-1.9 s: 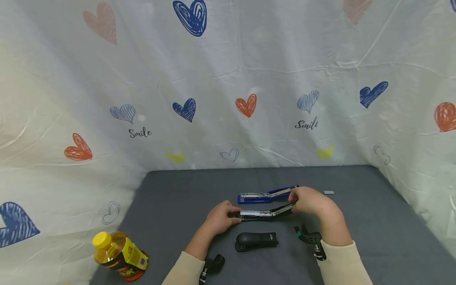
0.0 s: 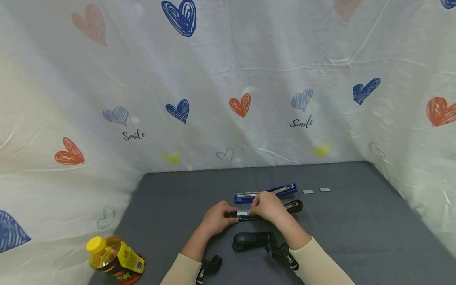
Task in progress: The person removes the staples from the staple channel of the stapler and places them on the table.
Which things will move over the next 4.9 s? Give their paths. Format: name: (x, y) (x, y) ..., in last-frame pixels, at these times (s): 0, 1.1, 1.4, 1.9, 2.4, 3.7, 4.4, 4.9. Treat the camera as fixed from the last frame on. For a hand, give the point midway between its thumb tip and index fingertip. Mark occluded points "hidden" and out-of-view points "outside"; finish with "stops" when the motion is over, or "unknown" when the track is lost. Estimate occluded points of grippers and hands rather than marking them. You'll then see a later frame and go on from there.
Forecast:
long black stapler: (254, 216) (266, 214) (266, 214) (267, 214) (267, 214) (263, 216) (282, 210) (282, 209)
silver staple strip: hidden (270, 193) (282, 189) (307, 189) (313, 206) stops
right hand: (251, 212) (272, 193) (284, 189) (308, 190) (317, 205) (254, 205) (246, 218) (243, 213)

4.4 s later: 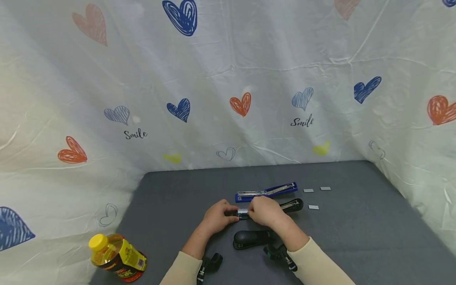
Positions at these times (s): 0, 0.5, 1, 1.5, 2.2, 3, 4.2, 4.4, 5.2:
long black stapler: (282, 208) (282, 208) (282, 208) (282, 208) (280, 207) (281, 207) (267, 212) stops
silver staple strip: (242, 211) (241, 211) (242, 211) (241, 211) (242, 210) (241, 210) (302, 191) (315, 191) (333, 208)
right hand: (247, 217) (244, 212) (244, 211) (243, 210) (245, 218) (240, 208) (303, 191) (318, 191) (336, 207)

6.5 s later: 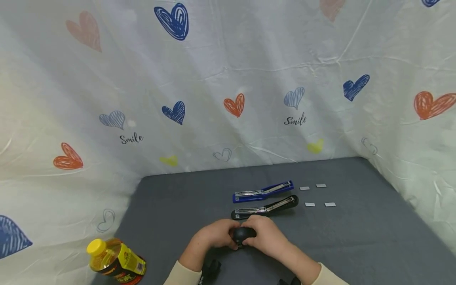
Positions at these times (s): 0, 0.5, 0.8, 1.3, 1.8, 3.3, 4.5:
rounded black stapler: (244, 234) (259, 235) (265, 235) (268, 237) (257, 240) (263, 238) (270, 236)
silver staple strip: hidden (258, 234) (258, 234) (258, 234) (251, 236) (258, 228) (308, 205)
right hand: (240, 238) (261, 224) (277, 224) (287, 229) (259, 243) (260, 228) (310, 205)

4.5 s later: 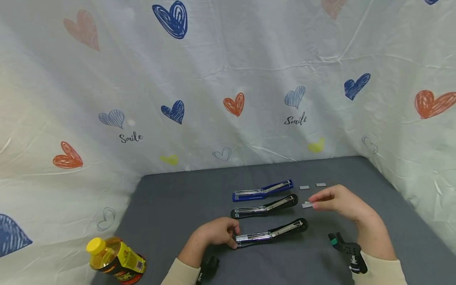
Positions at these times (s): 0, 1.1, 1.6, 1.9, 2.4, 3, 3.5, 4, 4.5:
rounded black stapler: (269, 235) (269, 235) (270, 235) (270, 235) (285, 229) (282, 230) (279, 231) (281, 230) (269, 235)
silver staple strip: (307, 205) (312, 230) (313, 230) (312, 230) (312, 230) (312, 230) (312, 230) (312, 230) hidden
silver staple strip: (242, 237) (242, 237) (242, 237) (242, 237) (242, 237) (242, 237) (240, 237) (244, 233) (278, 226)
right hand: (309, 205) (316, 231) (314, 224) (302, 213) (250, 238) (247, 241) (241, 238) (244, 230) (281, 224)

